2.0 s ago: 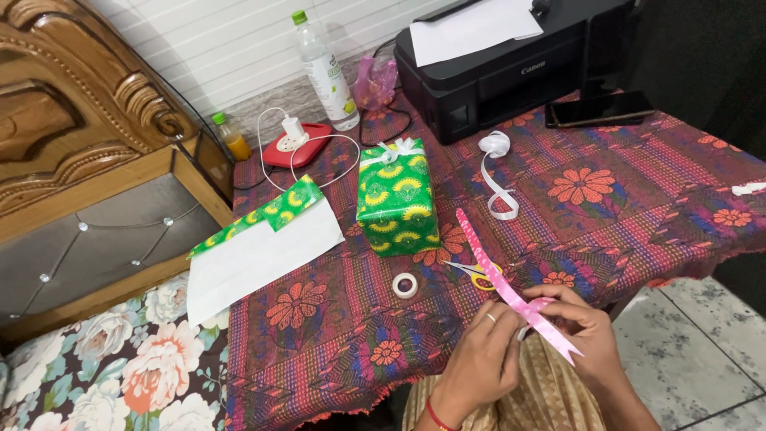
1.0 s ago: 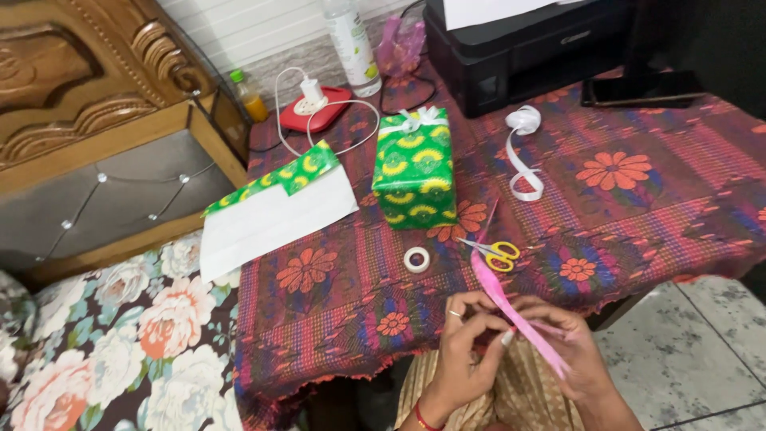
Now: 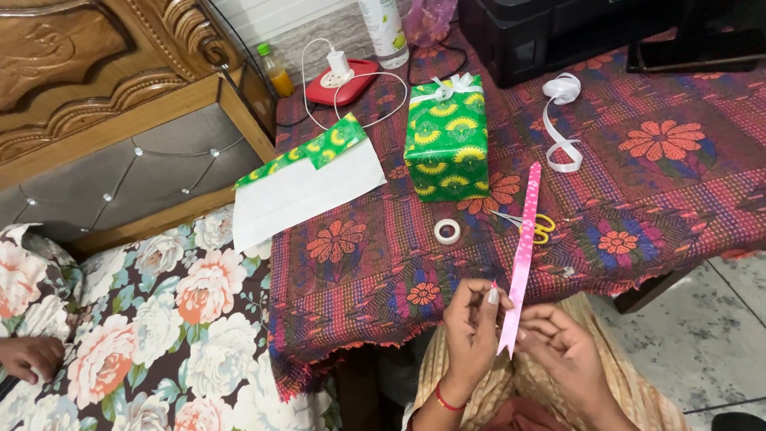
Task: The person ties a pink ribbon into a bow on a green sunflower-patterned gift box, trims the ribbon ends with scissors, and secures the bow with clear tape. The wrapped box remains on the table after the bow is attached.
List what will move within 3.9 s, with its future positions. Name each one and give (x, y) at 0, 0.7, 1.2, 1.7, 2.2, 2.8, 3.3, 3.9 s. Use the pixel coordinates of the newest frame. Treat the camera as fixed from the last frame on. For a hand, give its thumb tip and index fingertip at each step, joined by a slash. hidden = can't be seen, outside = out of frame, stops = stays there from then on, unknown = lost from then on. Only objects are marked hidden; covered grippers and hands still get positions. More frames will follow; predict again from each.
pink ribbon bow: (521, 271) (513, 271) (499, 275) (506, 280) (523, 292) (517, 283) (518, 288) (531, 293)
left hand: (494, 295)/(499, 294) (496, 301)/(500, 301) (483, 299)/(491, 301) (504, 301)/(508, 304) (526, 317)/(526, 316) (483, 318)/(501, 317) (508, 333)/(501, 317) (566, 363)/(555, 357)
right hand: (524, 337)/(520, 319) (523, 324)/(517, 305) (517, 318)/(520, 305) (519, 316)/(512, 305) (531, 331)/(528, 310) (522, 333)/(515, 310) (525, 320)/(516, 306) (546, 329)/(546, 314)

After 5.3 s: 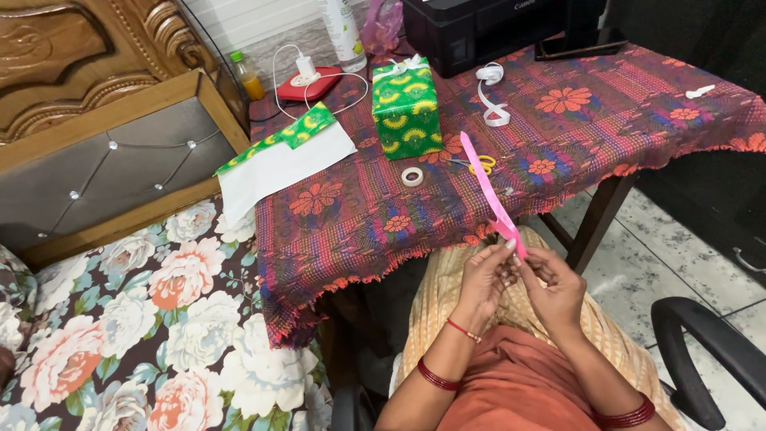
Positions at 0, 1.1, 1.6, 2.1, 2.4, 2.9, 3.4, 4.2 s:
pink ribbon bow: (498, 208) (507, 223) (494, 232) (489, 231) (488, 227) (501, 231) (497, 227) (485, 239)
left hand: (508, 246)/(509, 251) (517, 260)/(523, 266) (509, 252)/(511, 264) (498, 243)/(501, 251) (495, 241)/(499, 248) (507, 266)/(512, 266) (517, 262)/(521, 264) (503, 252)/(514, 255)
right hand: (519, 262)/(526, 243) (531, 275)/(548, 260) (538, 293)/(553, 261) (522, 300)/(536, 271) (526, 290)/(526, 269) (516, 290)/(518, 262) (516, 289)/(528, 257) (516, 290)/(535, 261)

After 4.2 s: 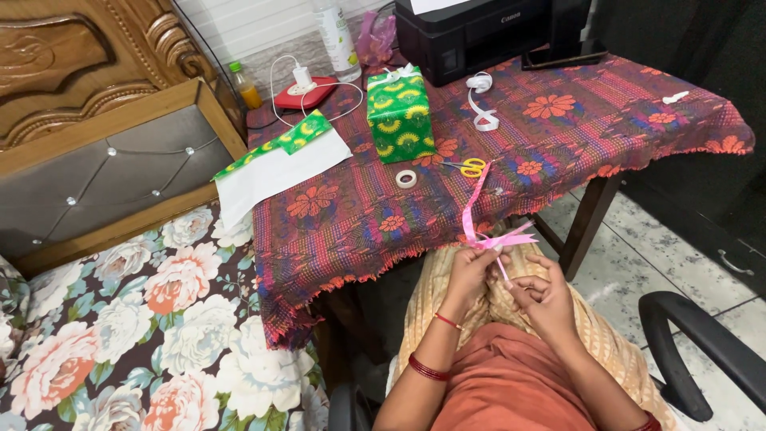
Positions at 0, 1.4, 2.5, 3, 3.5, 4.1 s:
pink ribbon bow: (479, 237) (511, 229) (500, 236) (507, 238) (507, 248) (516, 225)
left hand: (497, 250)/(507, 253) (490, 253)/(491, 252) (494, 256)/(494, 249) (497, 259)/(497, 246) (498, 255)/(497, 251) (506, 215)/(506, 208)
right hand: (510, 286)/(527, 258) (509, 242)/(508, 238) (506, 263)/(497, 260) (510, 258)/(498, 252) (515, 263)/(497, 251) (542, 233)/(528, 228)

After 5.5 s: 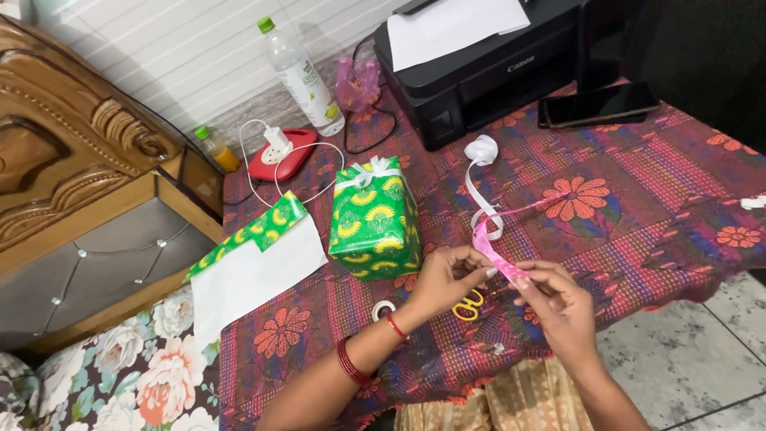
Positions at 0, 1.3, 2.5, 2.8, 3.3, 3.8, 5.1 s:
pink ribbon bow: (487, 248) (505, 244) (517, 233) (519, 223) (504, 235) (497, 250) (486, 255)
left hand: (489, 271)/(489, 270) (488, 289)/(489, 281) (483, 326)/(486, 324) (480, 324)/(483, 323) (481, 276)/(468, 248) (479, 274)/(488, 273) (467, 295)/(471, 277)
right hand: (524, 283)/(517, 274) (509, 261)/(503, 250) (514, 241)/(507, 230) (515, 226)/(509, 218) (506, 240)/(496, 231) (494, 260)/(486, 251) (494, 264)/(492, 250)

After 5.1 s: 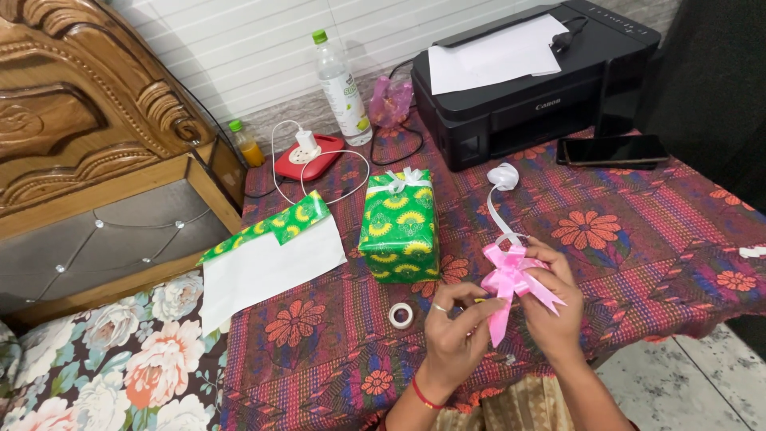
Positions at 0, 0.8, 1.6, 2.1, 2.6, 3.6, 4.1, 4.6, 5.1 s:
pink ribbon bow: (509, 273) (498, 280) (496, 279) (498, 281) (505, 297) (523, 286) (528, 292) (519, 298) (524, 302)
left hand: (487, 309)/(497, 292) (493, 306)/(465, 270) (481, 286)/(463, 260) (490, 305)/(487, 297) (488, 320)/(495, 312) (500, 324)/(504, 322) (500, 318)/(503, 308) stops
right hand: (512, 283)/(513, 269) (504, 289)/(496, 276) (501, 291)/(498, 275) (497, 293)/(499, 275) (502, 304)/(503, 294) (521, 299)/(524, 286) (524, 300)/(533, 286) (511, 307)/(517, 297) (522, 306)/(522, 302)

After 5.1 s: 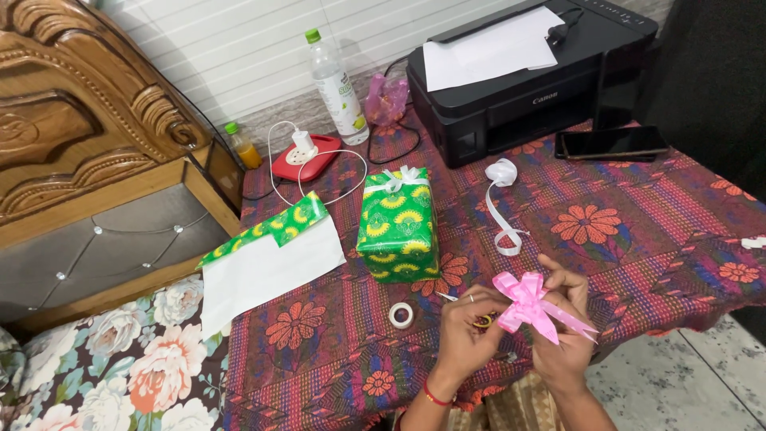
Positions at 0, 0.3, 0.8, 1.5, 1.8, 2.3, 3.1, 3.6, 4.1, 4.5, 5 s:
pink ribbon bow: (527, 302) (530, 301) (529, 298) (520, 297) (516, 298) (515, 295) (498, 277) (486, 240) (474, 233) (476, 232) (464, 220)
left hand: (505, 318)/(511, 309) (507, 319)/(512, 308) (504, 319)/(508, 310) (506, 305)/(502, 298) (502, 304)/(498, 301) (499, 302)/(496, 292) (483, 284)/(479, 277) (466, 244)/(469, 235) (464, 238)/(466, 229) (459, 231)/(464, 223) (448, 223)/(459, 213)
right hand: (524, 306)/(525, 301) (530, 310)/(530, 297) (532, 311)/(532, 301) (516, 306)/(525, 300) (517, 301)/(522, 298) (513, 303)/(514, 292) (541, 286)/(540, 264) (518, 274)/(531, 250) (478, 250)/(483, 236) (479, 249)/(485, 234) (479, 255)/(493, 227)

